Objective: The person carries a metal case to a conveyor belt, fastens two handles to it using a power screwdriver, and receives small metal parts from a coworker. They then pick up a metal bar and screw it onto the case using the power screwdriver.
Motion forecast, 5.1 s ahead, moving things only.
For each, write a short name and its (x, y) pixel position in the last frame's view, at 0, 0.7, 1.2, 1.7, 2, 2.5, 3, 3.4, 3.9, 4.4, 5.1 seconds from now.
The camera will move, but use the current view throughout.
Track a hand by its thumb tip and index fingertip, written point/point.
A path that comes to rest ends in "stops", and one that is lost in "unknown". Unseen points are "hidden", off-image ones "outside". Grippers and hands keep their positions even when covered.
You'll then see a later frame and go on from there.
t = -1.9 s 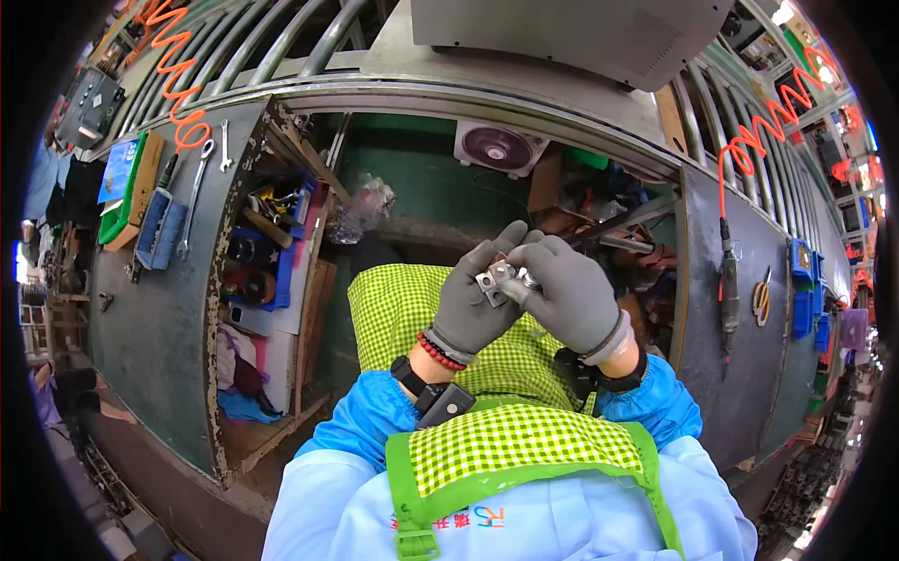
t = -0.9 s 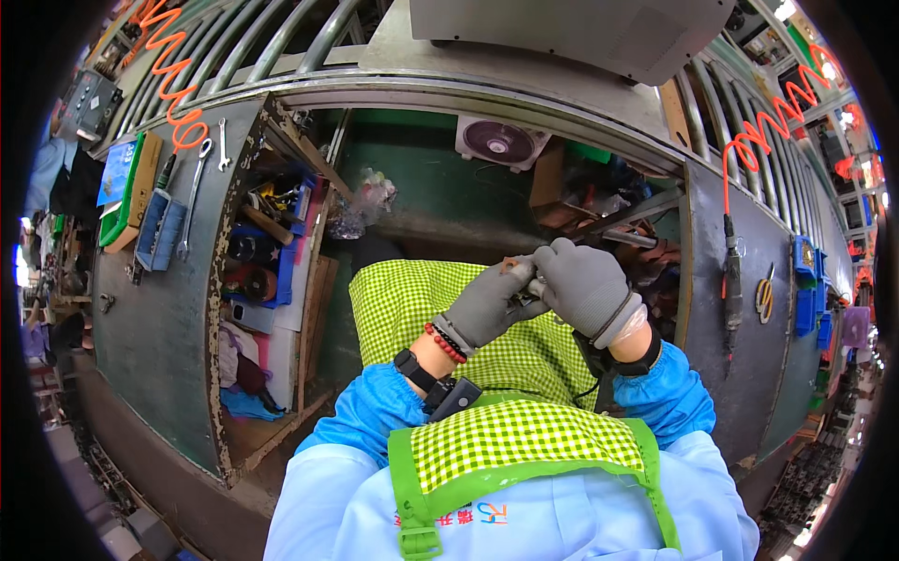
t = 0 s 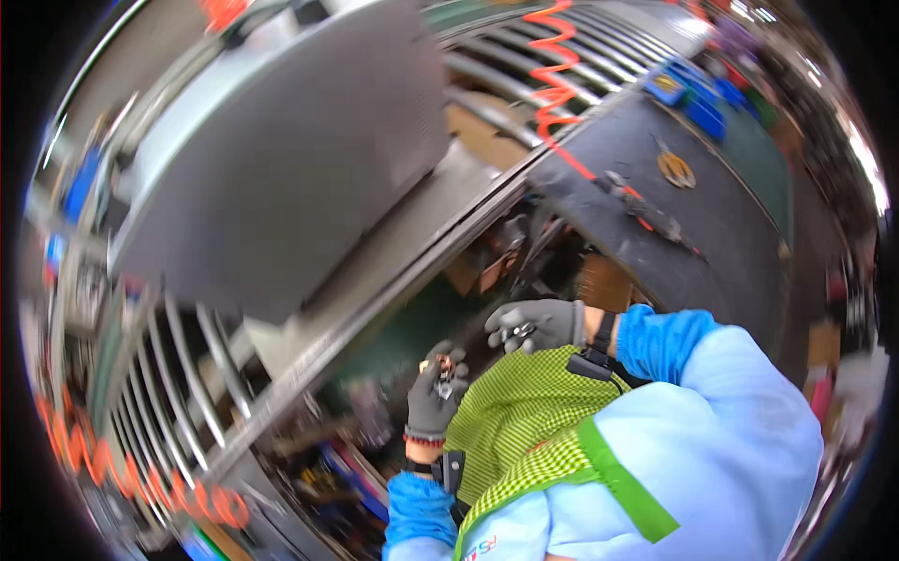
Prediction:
handful of small copper and silver metal parts: (444, 373) (384, 378) (474, 346) (482, 321) (461, 332) (473, 336) (489, 316) (509, 300) (510, 306) (528, 301) (526, 298)
small silver metal pieces: (517, 332) (526, 394) (619, 363) hidden hidden hidden hidden hidden hidden hidden hidden
left hand: (431, 361)/(445, 345) (364, 335)/(407, 354) (472, 318)/(495, 323) (481, 311)/(490, 313) (456, 316)/(464, 317) (466, 320)/(471, 317) (478, 302)/(491, 293) (495, 290)/(511, 275) (524, 304)/(517, 287) (528, 294)/(536, 285) (517, 285)/(532, 279)
right hand: (507, 321)/(492, 328) (520, 364)/(506, 385) (628, 345)/(616, 349) (623, 306)/(626, 301) (645, 291)/(648, 293) (639, 297)/(643, 297) (638, 264)/(634, 261) (527, 305)/(522, 294) (521, 310)/(519, 303) (540, 306)/(533, 297) (546, 283)/(542, 272)

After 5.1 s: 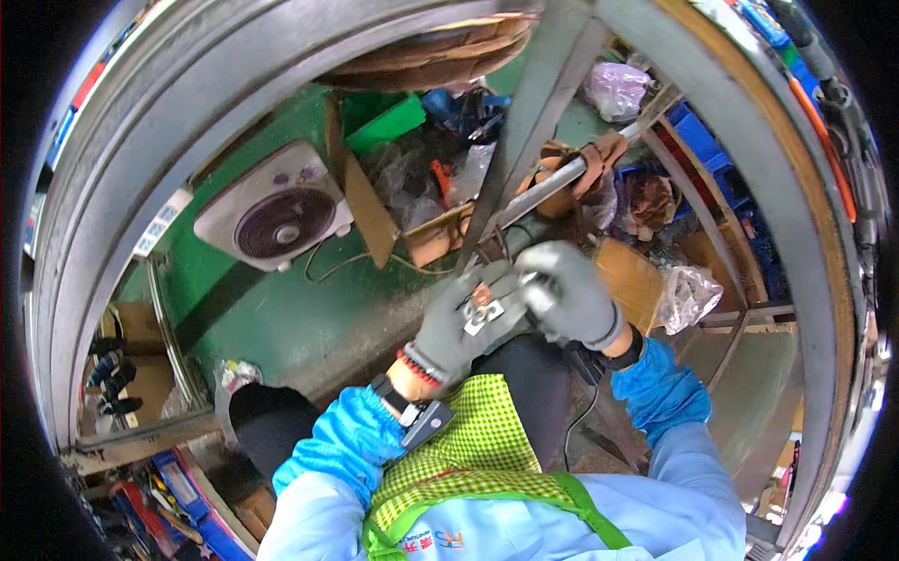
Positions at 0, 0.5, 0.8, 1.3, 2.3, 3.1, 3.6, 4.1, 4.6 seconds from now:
handful of small copper and silver metal parts: (480, 307) (410, 367) (396, 353) (408, 262) hidden hidden hidden hidden hidden
left hand: (467, 276)/(502, 270) (403, 336)/(419, 321) (368, 319)/(405, 316) (425, 248)/(425, 221) (357, 251)/(349, 216) (499, 295)/(490, 243) (546, 331)/(530, 278) (522, 314)/(502, 261) (338, 275)/(335, 251)
right hand: (529, 290)/(525, 263) (577, 130)/(580, 119) (581, 125)/(587, 113) (521, 252)/(498, 224) (471, 249)/(460, 258) (439, 353)/(429, 335) (473, 338)/(466, 312) (460, 365)/(446, 335) (581, 207)/(569, 191)

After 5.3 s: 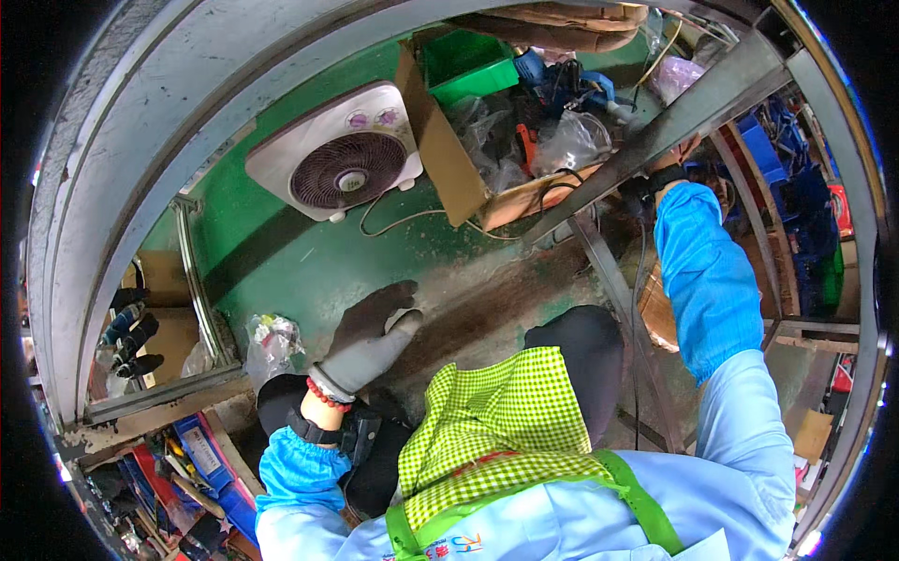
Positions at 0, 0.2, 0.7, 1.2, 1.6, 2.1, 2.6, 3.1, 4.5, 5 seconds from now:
left hand: (412, 323)/(407, 290) (419, 323)/(415, 291) (402, 340)/(395, 309) (381, 348)/(380, 322) (321, 389)/(313, 369) (350, 377)/(343, 354) (386, 351)/(384, 326) (406, 332)/(410, 309) unknown
right hand: (622, 99)/(607, 100) (655, 118)/(639, 118) (638, 97)/(626, 93) (572, 290)/(567, 291) (540, 269)/(547, 257) (542, 282)/(544, 269) (678, 164)/(677, 150) (657, 168)/(653, 156) unknown

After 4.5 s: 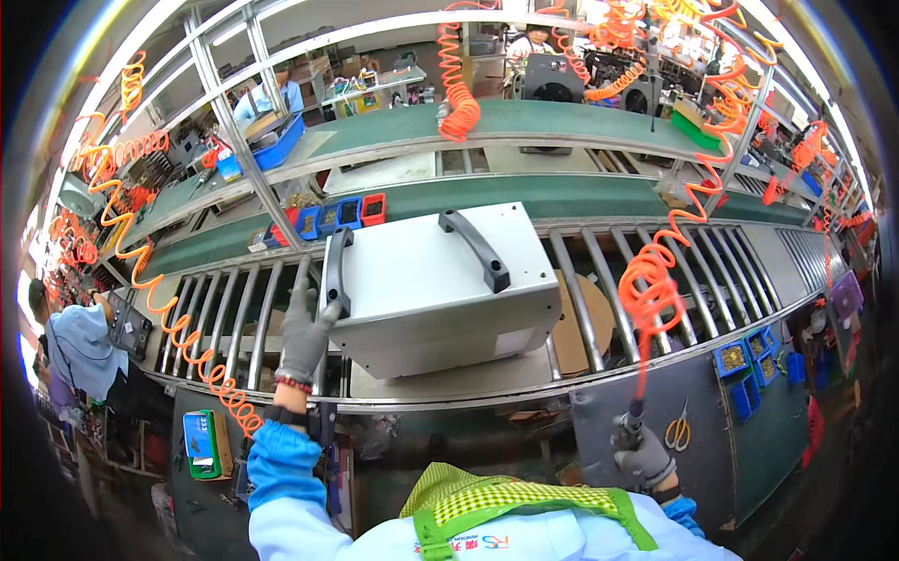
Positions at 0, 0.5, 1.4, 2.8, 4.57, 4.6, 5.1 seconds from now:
pneumatic screwdriver: (631, 429) (429, 216) (341, 229) (316, 222) (349, 150) (349, 151) (341, 167)
left hand: (333, 304)/(308, 282) (362, 322)/(350, 295) (366, 324)/(351, 297) (367, 325)/(353, 295) (347, 256)/(359, 261) stops
right hand: (618, 460)/(617, 426) (429, 245)/(436, 183) (325, 264)/(318, 235) (298, 257)/(302, 231) (327, 161)/(337, 152) (327, 163)/(337, 154) (322, 179)/(330, 163)

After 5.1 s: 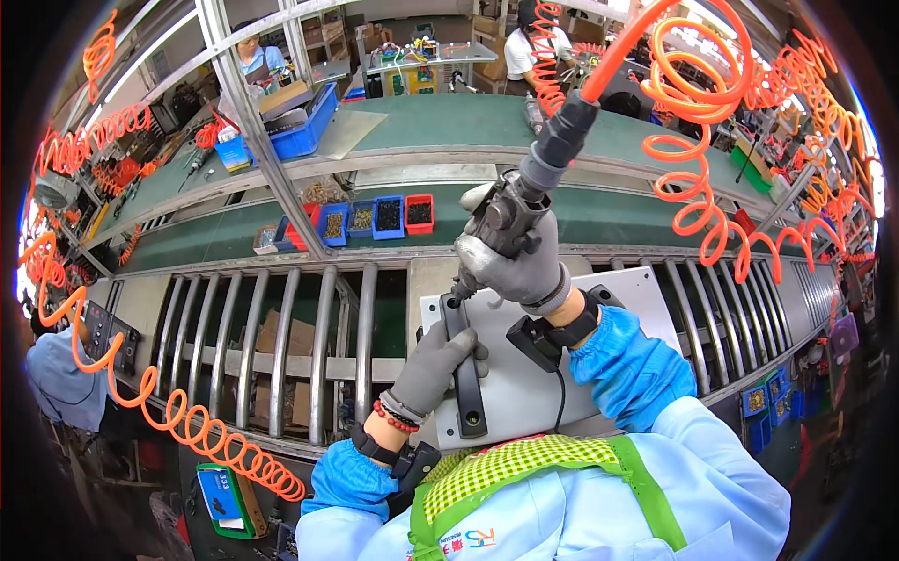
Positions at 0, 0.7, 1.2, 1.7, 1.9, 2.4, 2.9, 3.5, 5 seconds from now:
pneumatic screwdriver: (501, 229) (457, 218) (466, 204) (545, 187) (543, 199) (537, 228) (525, 234) (430, 223) (512, 239)
left hand: (470, 333)/(476, 334) (475, 338)/(477, 332) (473, 340)/(472, 337) (477, 356)/(475, 338) (477, 361)/(474, 345) (481, 358)/(477, 346) (482, 360)/(477, 344) (465, 344)/(471, 330) (506, 361)/(517, 347)
right hand: (462, 243)/(474, 214) (420, 243)/(425, 209) (427, 235)/(435, 205) (494, 208)/(506, 165) (490, 217)/(502, 178) (468, 258)/(487, 207) (467, 259)/(476, 207) (407, 251)/(414, 210) (468, 263)/(477, 231)

